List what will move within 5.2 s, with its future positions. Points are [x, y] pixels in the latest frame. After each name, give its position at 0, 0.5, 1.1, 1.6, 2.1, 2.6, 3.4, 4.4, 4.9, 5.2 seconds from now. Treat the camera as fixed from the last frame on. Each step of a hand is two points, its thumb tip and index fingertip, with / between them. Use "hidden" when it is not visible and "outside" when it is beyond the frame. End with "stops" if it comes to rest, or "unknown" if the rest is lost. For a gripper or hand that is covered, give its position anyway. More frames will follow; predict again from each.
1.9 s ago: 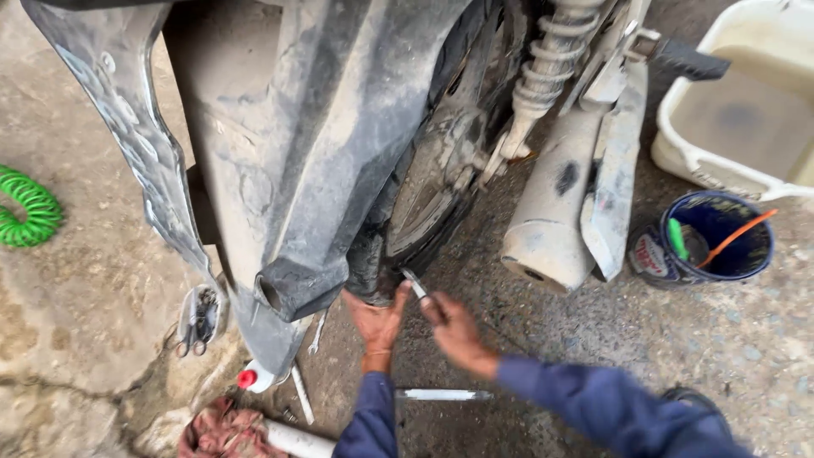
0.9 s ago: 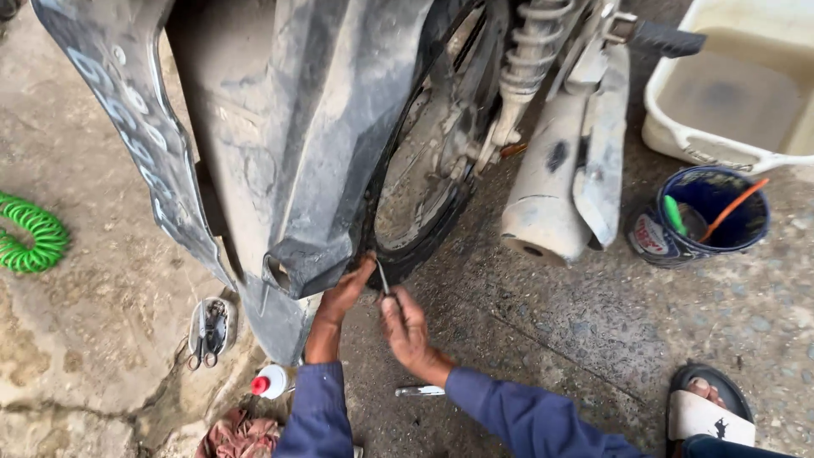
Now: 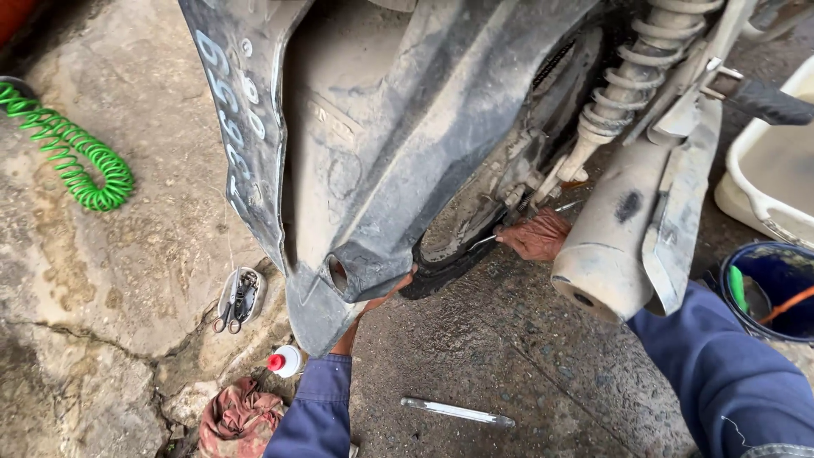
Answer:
steel tire lever: [523, 225] [520, 345] [520, 345] [520, 345] [535, 358] [529, 222] [493, 239] [442, 334] [432, 339] [455, 313]
motorcycle rear wheel with black tire: [499, 176] [499, 179] [509, 191] [498, 199] [506, 176] [504, 185] [495, 207] [498, 177] [487, 179] [495, 181]
left hand: [375, 273]/[371, 260] [362, 281]/[349, 264] [370, 277]/[348, 255] [418, 284]/[415, 272] [424, 280]/[425, 272] [427, 281]/[423, 262] [428, 282]/[416, 256] [417, 248]/[402, 225] [417, 275]/[406, 264] [392, 262]/[402, 248]
right hand: [503, 240]/[498, 233] [474, 315]/[472, 280] [431, 285]/[434, 259] [468, 313]/[466, 286] [537, 359]/[518, 338] [521, 228]/[503, 214] [491, 245]/[495, 233] [446, 293]/[438, 313] [433, 304]/[426, 329] [441, 304]/[444, 316]

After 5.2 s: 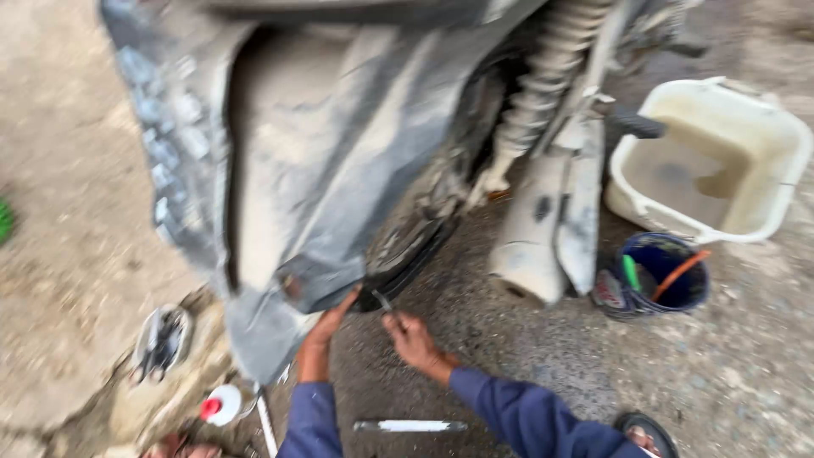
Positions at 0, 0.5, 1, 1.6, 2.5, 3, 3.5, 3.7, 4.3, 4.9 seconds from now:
steel tire lever: [399, 326] [460, 276] [445, 242] [438, 242] [437, 242] [435, 239] [446, 295] [390, 334] [410, 336] [372, 355]
motorcycle rear wheel with black tire: [426, 197] [441, 211] [438, 210] [437, 206] [435, 204] [438, 200] [439, 204] [431, 194] [414, 184] [423, 188]
left hand: [332, 282]/[341, 268] [295, 286]/[306, 265] [313, 290]/[312, 269] [317, 289]/[318, 266] [357, 297]/[318, 262] [317, 287]/[329, 261] [298, 284]/[328, 260] [359, 293]/[323, 260] [375, 299]/[353, 280] [349, 288]/[343, 273]
right hand: [384, 320]/[388, 332] [444, 278]/[441, 269] [444, 260]/[432, 249] [443, 237]/[414, 238] [454, 227]/[412, 229] [421, 274]/[415, 252] [424, 297]/[428, 301] [392, 304]/[390, 312] [398, 304]/[390, 301] [369, 336]/[356, 340]

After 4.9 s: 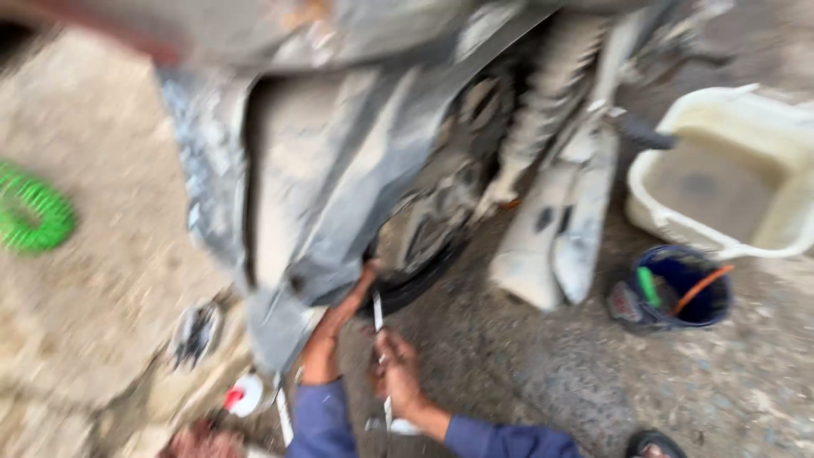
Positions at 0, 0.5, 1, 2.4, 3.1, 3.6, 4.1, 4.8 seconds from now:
steel tire lever: [383, 356] [414, 349] [465, 252] [399, 338] [392, 361] [382, 323] [449, 280] [446, 263]
motorcycle rear wheel with black tire: [439, 197] [439, 197] [445, 194] [451, 195] [443, 188] [435, 179] stops
left hand: [365, 292]/[360, 278] [361, 282]/[352, 263] [360, 280]/[349, 262] [355, 287]/[344, 269] [384, 306]/[366, 298] [374, 243]/[366, 228] [382, 276]/[345, 276] [404, 318]/[398, 283]
right hand: [381, 339]/[369, 342] [404, 340]/[402, 328] [449, 264]/[447, 258] [396, 312]/[391, 324] [391, 325]/[385, 347] [377, 328]/[373, 338] [436, 287]/[440, 289] [423, 282]/[426, 273]

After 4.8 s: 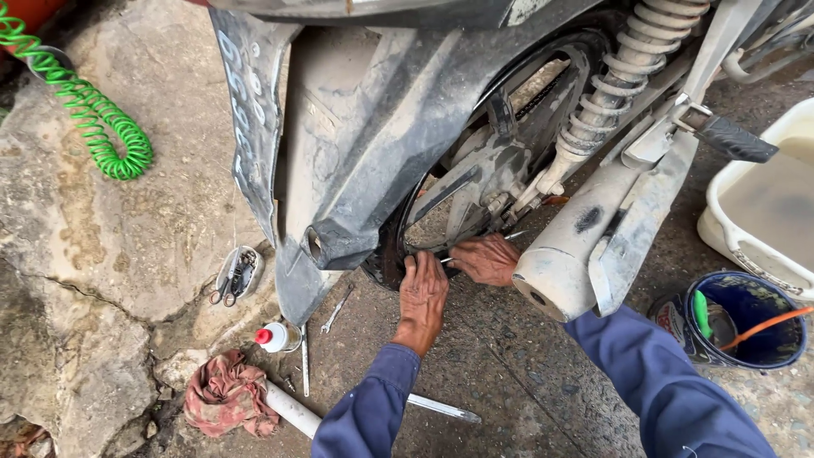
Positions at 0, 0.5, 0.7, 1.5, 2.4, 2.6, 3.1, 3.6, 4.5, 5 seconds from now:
steel tire lever: [482, 248] [485, 292] [438, 323] [426, 295] [481, 249] [489, 246] [488, 287] [410, 322] [479, 273] [486, 248]
left hand: [430, 295]/[430, 260] [413, 278]/[360, 276] [414, 274]/[396, 274] [413, 232]/[404, 224] [434, 288]/[427, 261] [436, 286]/[427, 257] [420, 293]/[371, 279] [411, 273]/[390, 254] [405, 253]/[394, 242] [432, 297]/[429, 261]
right hand: [455, 263]/[460, 255] [461, 293]/[463, 301] [432, 304]/[426, 312] [421, 297]/[421, 297] [469, 255]/[479, 252] [466, 258]/[471, 255] [468, 289]/[472, 294] [409, 301]/[402, 310] [471, 270]/[466, 277] [470, 253]/[483, 250]

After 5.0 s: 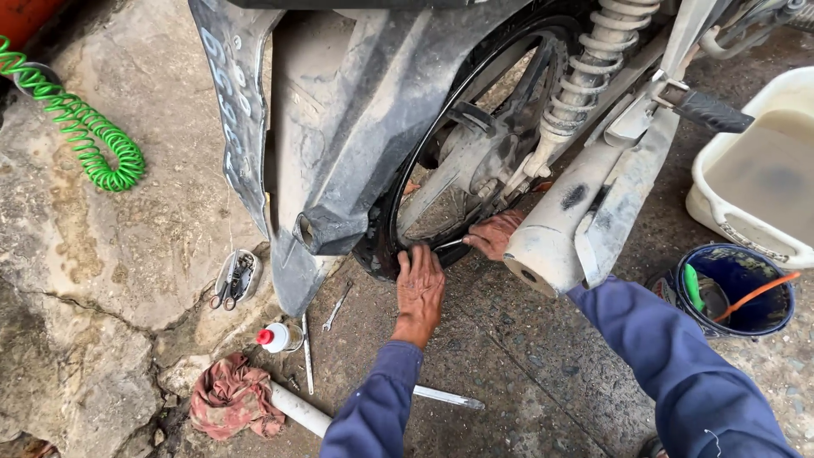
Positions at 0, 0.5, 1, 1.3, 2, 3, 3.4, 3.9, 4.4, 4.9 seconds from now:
steel tire lever: [481, 237] [478, 257] [432, 322] [401, 324] [491, 263] [482, 272] [474, 238] [475, 255] [449, 320] [422, 308]
motorcycle rear wheel with black tire: [473, 150] [476, 149] [476, 160] [474, 158] [476, 151] [476, 151] [476, 151] [478, 151] [481, 169] [480, 160]
left hand: [429, 287]/[424, 252] [443, 295]/[435, 273] [408, 270]/[394, 259] [400, 267]/[391, 261] [423, 277]/[412, 248] [437, 295]/[425, 279] [411, 278]/[358, 267] [412, 268]/[398, 257] [410, 271]/[392, 260] [398, 257]/[388, 251]
right hand: [465, 243]/[477, 239] [460, 258]/[468, 258] [430, 301]/[427, 318] [406, 306]/[398, 324] [476, 267]/[474, 258] [476, 265]/[471, 261] [461, 248]/[466, 241] [464, 264]/[464, 253] [441, 305]/[444, 322] [418, 303]/[421, 320]

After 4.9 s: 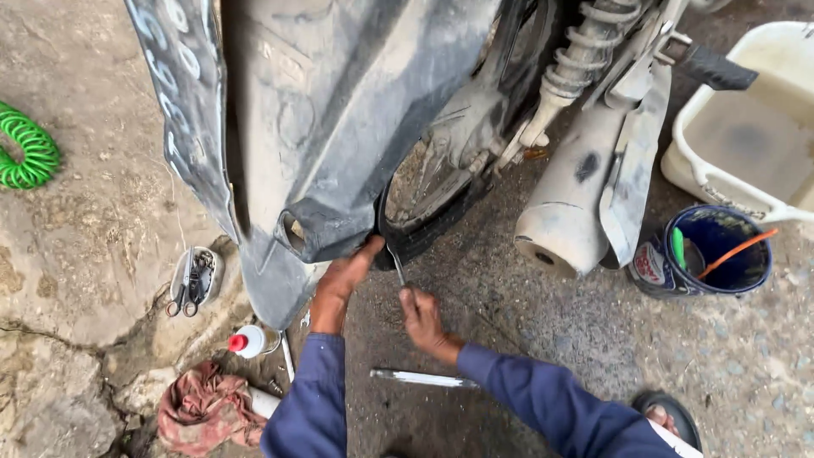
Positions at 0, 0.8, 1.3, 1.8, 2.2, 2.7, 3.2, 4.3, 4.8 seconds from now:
steel tire lever: [407, 293] [479, 217] [461, 213] [468, 215] [463, 231] [466, 212] [469, 207] [465, 238] [432, 297]
motorcycle rear wheel with black tire: [458, 130] [451, 122] [451, 116] [455, 121] [452, 127] [457, 128] [460, 125] [462, 126] [465, 147]
left hand: [378, 241]/[365, 235] [428, 272]/[422, 232] [422, 266]/[410, 233] [426, 274]/[417, 242] [402, 250]/[353, 255] [404, 250]/[369, 240] [409, 255]/[374, 237] [384, 246]/[374, 234] [398, 263]/[385, 250]
right hand: [403, 288]/[407, 305] [473, 223]/[478, 214] [447, 227]/[452, 215] [444, 231]/[452, 221] [443, 237]/[465, 238] [441, 228]/[458, 220] [449, 224]/[465, 214] [446, 241]/[472, 255] [421, 287]/[434, 316]

